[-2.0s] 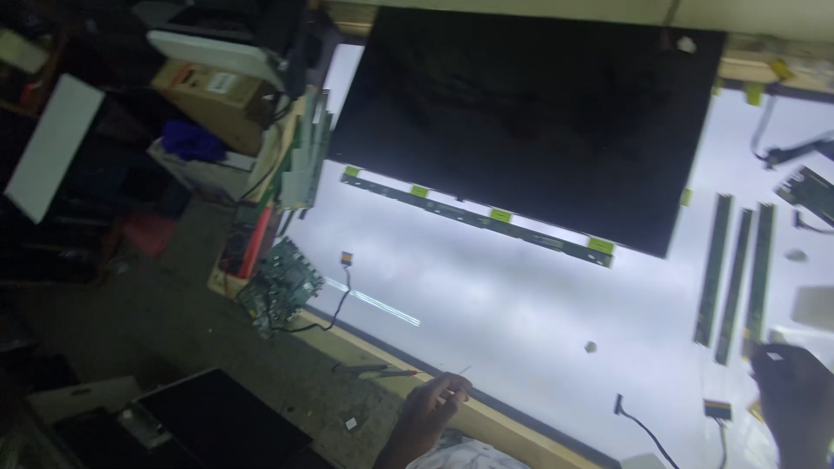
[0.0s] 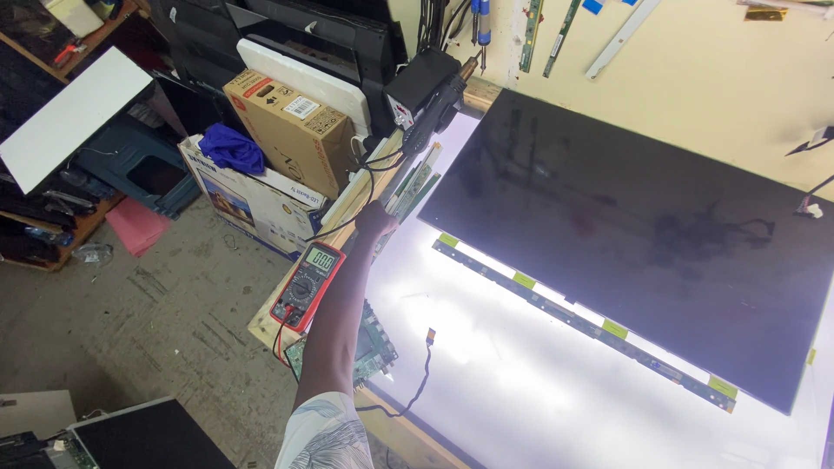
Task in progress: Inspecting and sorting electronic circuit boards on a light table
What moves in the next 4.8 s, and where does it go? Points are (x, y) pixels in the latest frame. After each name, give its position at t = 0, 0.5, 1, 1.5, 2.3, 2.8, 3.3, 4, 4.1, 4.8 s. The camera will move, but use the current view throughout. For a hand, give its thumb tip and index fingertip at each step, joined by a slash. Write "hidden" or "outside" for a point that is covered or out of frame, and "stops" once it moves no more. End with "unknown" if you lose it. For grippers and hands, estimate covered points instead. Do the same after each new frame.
bundle of long green circuit boards: (409, 195) (397, 201) (412, 285) outside outside outside outside outside outside outside
left hand: (396, 227)/(381, 216) (381, 224)/(376, 213) (417, 303)/(420, 293) outside outside outside outside outside outside outside

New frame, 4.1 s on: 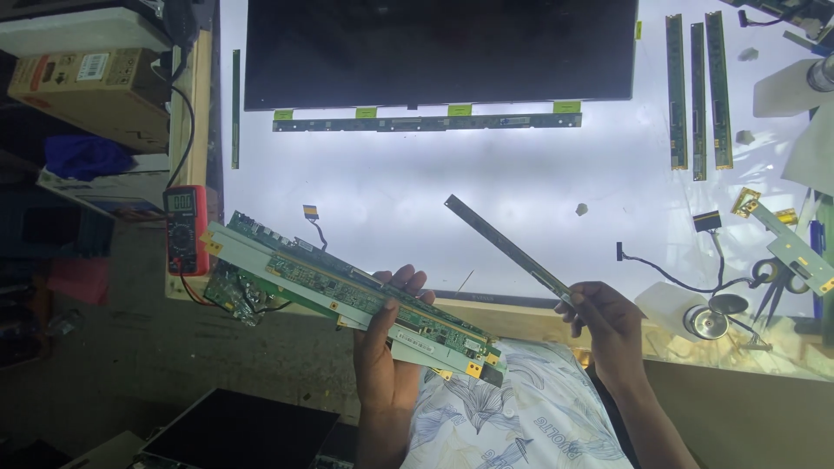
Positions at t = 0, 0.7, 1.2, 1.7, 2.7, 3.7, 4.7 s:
bundle of long green circuit boards: (354, 300) (381, 305) (372, 313) (382, 304) (384, 308) (378, 313) (369, 307)
narrow green circuit board strip: hidden (411, 296) (496, 249) (506, 254) (506, 254) (506, 254) hidden
wide green circuit board strip: (380, 305) (400, 316) (395, 322) (409, 316) (424, 307) (418, 316) (506, 238)
left hand: (395, 304)/(388, 275) (429, 324)/(425, 264) (418, 324)/(409, 265) (432, 317)/(425, 275) (425, 310)/(427, 281) (431, 338)/(430, 291) (414, 314)/(410, 276)
right hand: (574, 295)/(566, 295) (496, 350)/(490, 349) (552, 285)/(548, 287) (529, 317)/(525, 313) (508, 333)/(501, 335) (520, 333)/(512, 327) (553, 259)/(549, 259)

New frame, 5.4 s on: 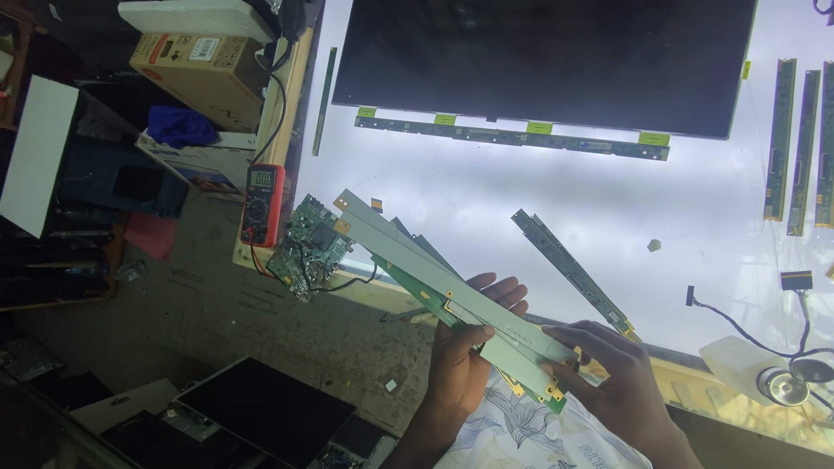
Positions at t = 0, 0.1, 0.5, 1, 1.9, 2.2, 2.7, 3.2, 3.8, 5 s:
bundle of long green circuit boards: (453, 300) (451, 302) (448, 302) (432, 298) (441, 304) (450, 318) (449, 314) (450, 316) (456, 317) (453, 307)
long green circuit board with grey back: (459, 283) (458, 285) (470, 274) (497, 272) (539, 273) (539, 273) (539, 273) (539, 273) hidden hidden
long green circuit board with grey back: hidden hidden (448, 281) (436, 284) (448, 288) (456, 277) (510, 252) (551, 261) stops
short green circuit board with grey back: hidden hidden hidden hidden hidden (507, 334) (489, 327) (494, 329) (511, 328) (577, 265)
left hand: (494, 329)/(494, 277) (494, 330)/(494, 280) (495, 327)/(490, 275) (481, 319)/(472, 276) (491, 323)/(484, 278) (487, 323)/(482, 277) (470, 311)/(466, 278) (471, 308)/(466, 284) (488, 312)/(481, 289) (473, 304)/(486, 278)
right hand: (545, 366)/(543, 329) (544, 361)/(544, 329) (572, 339)/(560, 346) (600, 332)/(580, 342) (543, 374)/(545, 332) (562, 339)/(551, 333) (607, 311)/(587, 330) (624, 308)/(617, 307) (534, 371)/(539, 326) (514, 372)/(525, 340)

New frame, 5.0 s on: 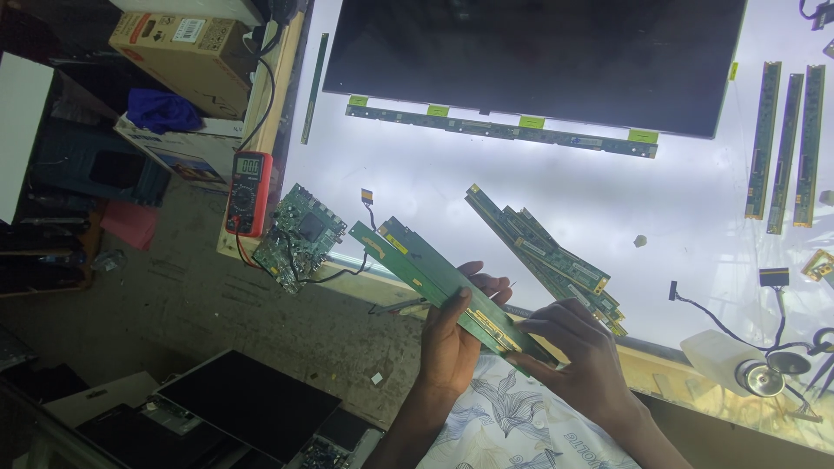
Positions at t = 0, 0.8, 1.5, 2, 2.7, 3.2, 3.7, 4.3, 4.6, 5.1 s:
bundle of long green circuit boards: (446, 294) (432, 313) (428, 321) (415, 322) (405, 319) (404, 323) (407, 323) (405, 324) (409, 323) (401, 306)
narrow green circuit board strip: (463, 289) (469, 297) (474, 313) (473, 326) (478, 333) (488, 344) (493, 347) (490, 346) (481, 337) (494, 272)
left hand: (466, 292)/(479, 266) (468, 311)/(470, 324) (469, 326)/(467, 339) (468, 338)/(476, 314) (458, 337)/(462, 316) (469, 347)/(472, 323) (477, 350)/(478, 329) (474, 350)/(476, 327) (472, 347)/(479, 325) (418, 301)/(417, 287)
right hand: (505, 360)/(516, 328) (560, 349)/(556, 361) (565, 373)/(559, 370) (569, 389)/(556, 378) (573, 392)/(553, 382) (587, 402)/(561, 400) (590, 402)/(562, 405) (587, 401)/(563, 403) (581, 404)/(565, 390) (536, 305)/(533, 306)

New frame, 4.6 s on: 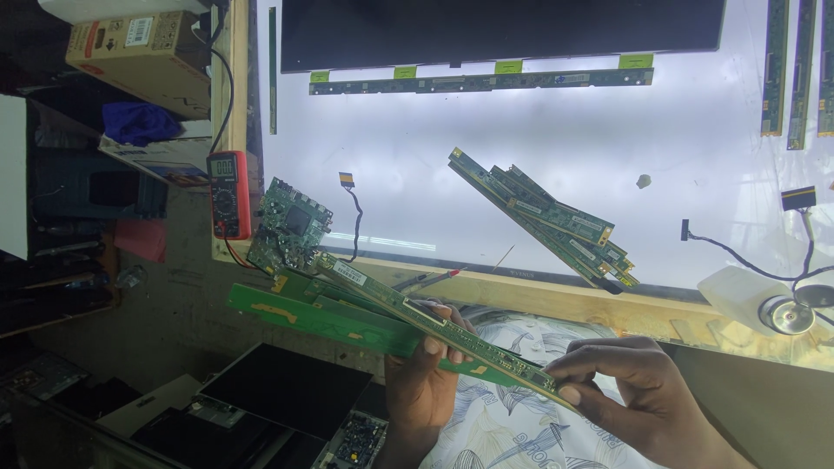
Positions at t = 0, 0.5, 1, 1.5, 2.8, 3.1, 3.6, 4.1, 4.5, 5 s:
bundle of long green circuit boards: (370, 326) (366, 305) (394, 299) (407, 304) (405, 312) (402, 311) (386, 310) (392, 309) (397, 314) (393, 319)
narrow green circuit board strip: (446, 331) (479, 243) stops
narrow green circuit board strip: hidden hidden hidden (451, 289) (458, 290) (459, 292) (479, 227) (482, 237) stops
narrow green circuit board with white label: hidden hidden hidden hidden hidden hidden hidden (412, 290) (426, 286) (430, 298)
left hand: (440, 342)/(447, 315) (383, 297)/(382, 281) (418, 291)/(424, 261) (422, 296)/(429, 260) (437, 302)/(427, 294) (440, 308)/(427, 297) (397, 299)/(399, 279) (414, 296)/(407, 274) (429, 297)/(418, 282) (412, 307)/(418, 285)
right hand: (562, 387)/(545, 373) (526, 272)/(524, 273) (493, 350)/(491, 321) (508, 316)/(505, 310) (531, 329)/(538, 369) (533, 331)/(543, 372) (527, 267)/(529, 303) (523, 270)/(524, 260) (487, 334)/(480, 322) (521, 323)/(511, 311)

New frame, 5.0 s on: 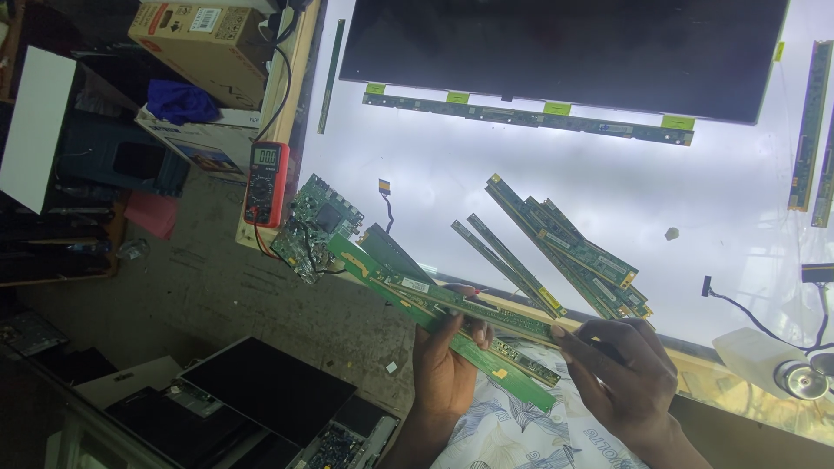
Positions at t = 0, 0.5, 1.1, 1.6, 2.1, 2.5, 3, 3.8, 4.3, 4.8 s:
bundle of long green circuit boards: (440, 323) (435, 325) (430, 333) (425, 335) (424, 326) (429, 321) (431, 326) (421, 307) (439, 314) (435, 317)
narrow green circuit board with white label: (480, 309) (483, 317) (483, 328) (485, 331) (517, 325) (525, 316) (525, 319) (522, 257) (512, 262) (512, 262)
gold-edged green circuit board strip: hidden hidden hidden hidden hidden hidden hidden (450, 321) (469, 323) (477, 320)
left hand: (461, 315)/(468, 295) (458, 320)/(472, 300) (459, 333)/(469, 316) (456, 339)/(465, 323) (458, 329)/(466, 314) (462, 324)/(468, 310) (462, 327)/(468, 313) (436, 300)/(441, 274) (461, 300)/(461, 295) (455, 305)/(464, 296)
right hand: (566, 346)/(559, 333) (565, 352)/(573, 336) (569, 363)/(580, 345) (572, 363)/(582, 344) (571, 373)/(623, 310) (575, 367)/(615, 301) (576, 369)/(614, 301) (562, 293)/(561, 283) (557, 308)/(538, 308) (534, 363)/(539, 346)

